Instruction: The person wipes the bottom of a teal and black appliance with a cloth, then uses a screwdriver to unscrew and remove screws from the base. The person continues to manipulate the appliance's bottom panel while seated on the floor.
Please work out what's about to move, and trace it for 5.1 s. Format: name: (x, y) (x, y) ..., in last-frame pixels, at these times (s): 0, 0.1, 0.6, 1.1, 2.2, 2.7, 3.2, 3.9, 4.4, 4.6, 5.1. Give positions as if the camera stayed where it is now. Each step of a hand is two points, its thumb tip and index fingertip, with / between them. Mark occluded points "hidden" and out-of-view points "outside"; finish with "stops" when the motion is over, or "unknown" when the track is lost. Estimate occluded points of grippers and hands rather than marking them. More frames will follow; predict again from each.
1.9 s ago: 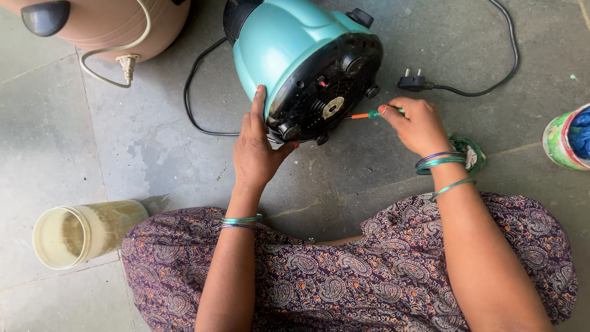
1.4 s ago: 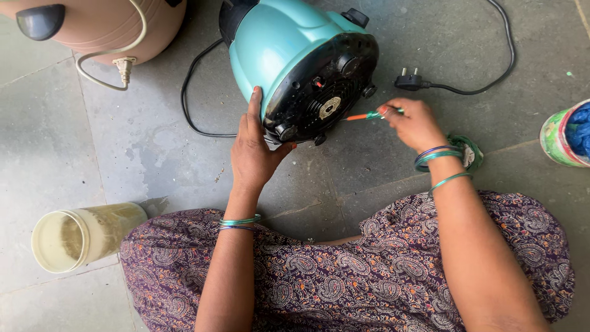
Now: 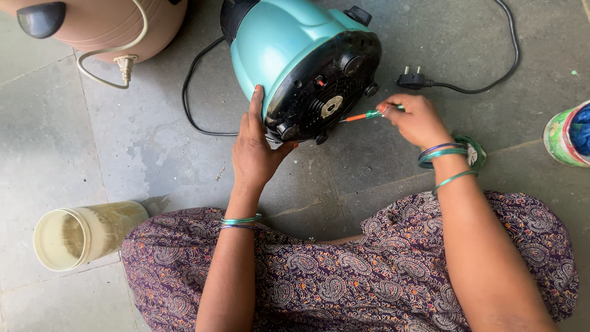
green and orange screwdriver: (372, 114) (367, 117) (384, 104) (354, 124) (350, 125) (367, 115) (343, 125) stops
right hand: (378, 110)/(379, 110) (375, 112)/(377, 112) (379, 103)/(387, 103) (354, 121)/(361, 119) (348, 125)/(353, 121) (365, 115)/(370, 115) (359, 127)/(352, 116) (358, 128)/(351, 113) (356, 126)/(350, 113) (356, 126)/(351, 112) (356, 121)/(351, 112)

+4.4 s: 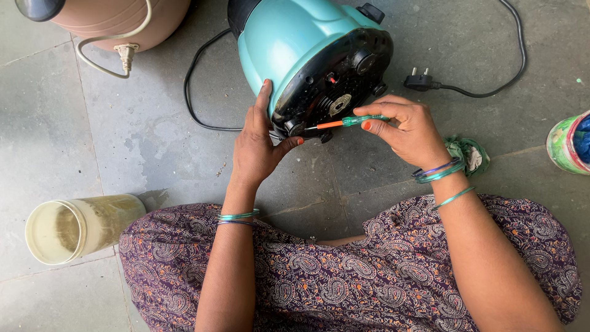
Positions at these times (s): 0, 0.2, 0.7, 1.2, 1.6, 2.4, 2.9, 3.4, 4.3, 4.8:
left hand: (303, 147)/(266, 83) (303, 147)/(266, 83) (303, 147)/(265, 82) (302, 146)/(264, 83) (303, 147)/(267, 82) (310, 132)/(262, 83) (277, 144)/(263, 82) (284, 145)/(262, 82) (288, 142)/(263, 82) (285, 140)/(264, 82)

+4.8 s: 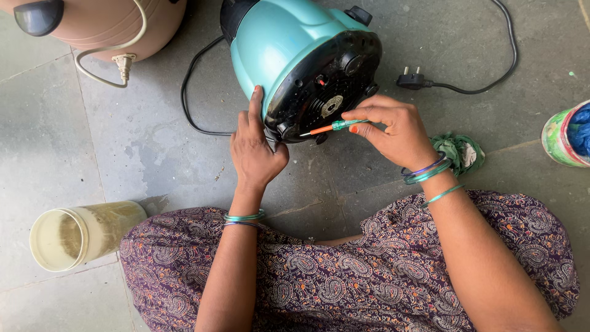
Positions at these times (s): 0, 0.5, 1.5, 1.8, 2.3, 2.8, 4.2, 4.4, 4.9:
green and orange screwdriver: (339, 125) (340, 125) (342, 123) (343, 123) (342, 125) (343, 125) (350, 92) (348, 93) (340, 96)
left hand: (277, 143)/(254, 86) (284, 146)/(254, 87) (278, 168)/(274, 155) (279, 168)/(280, 137) (276, 169)/(278, 139) (274, 168)/(277, 137) (299, 152)/(288, 121) stops
right hand: (352, 128)/(345, 114) (352, 129)/(345, 114) (353, 127)/(348, 113) (355, 127)/(350, 113) (355, 127)/(349, 114) (355, 128)/(349, 114) (361, 98)/(365, 82) (361, 101)/(365, 85) (357, 99)/(359, 83)

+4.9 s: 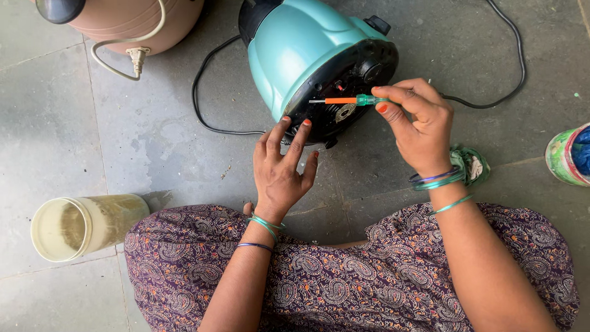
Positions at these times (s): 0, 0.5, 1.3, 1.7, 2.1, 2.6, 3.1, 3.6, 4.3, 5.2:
green and orange screwdriver: (361, 100) (365, 96) (365, 95) (369, 93) (356, 103) (411, 81) (464, 51) (470, 48) (465, 61) (428, 70)
left hand: (312, 154)/(308, 123) (310, 154)/(307, 123) (309, 153)/(306, 123) (309, 154)/(306, 124) (308, 153)/(307, 122) (315, 113)/(288, 70) (342, 94)/(355, 33) (374, 155)/(383, 128) (387, 74)/(379, 35) (332, 100)/(346, 36)
right hand: (378, 103)/(381, 88) (381, 99)/(384, 84) (379, 99)/(385, 86) (383, 96)/(387, 85) (371, 104)/(373, 93) (427, 82)/(430, 68) (485, 53)/(490, 44) (492, 54)/(496, 45) (481, 65)/(486, 55) (443, 71)/(444, 59)

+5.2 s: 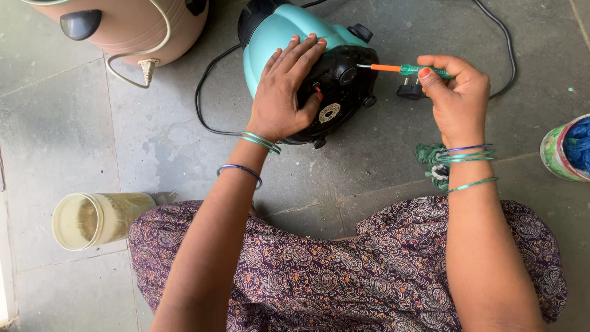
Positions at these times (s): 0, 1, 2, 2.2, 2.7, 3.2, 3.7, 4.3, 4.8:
green and orange screwdriver: (406, 70) (404, 70) (403, 68) (405, 68) (405, 68) (405, 68) (418, 59) (415, 68) (397, 81)
left hand: (315, 99)/(323, 40) (317, 103)/(319, 44) (312, 90)/(318, 40) (317, 94)/(318, 41) (318, 95)/(319, 41) (326, 87)/(320, 40) (334, 105)/(317, 41) (332, 100)/(319, 41) (336, 94)/(312, 42)
right hand: (419, 70)/(420, 60) (418, 68)/(419, 60) (416, 67)/(418, 61) (418, 68)/(419, 61) (418, 67)/(419, 61) (418, 69)/(418, 63) (433, 59)/(432, 51) (430, 69)/(430, 62) (401, 86)/(408, 76)

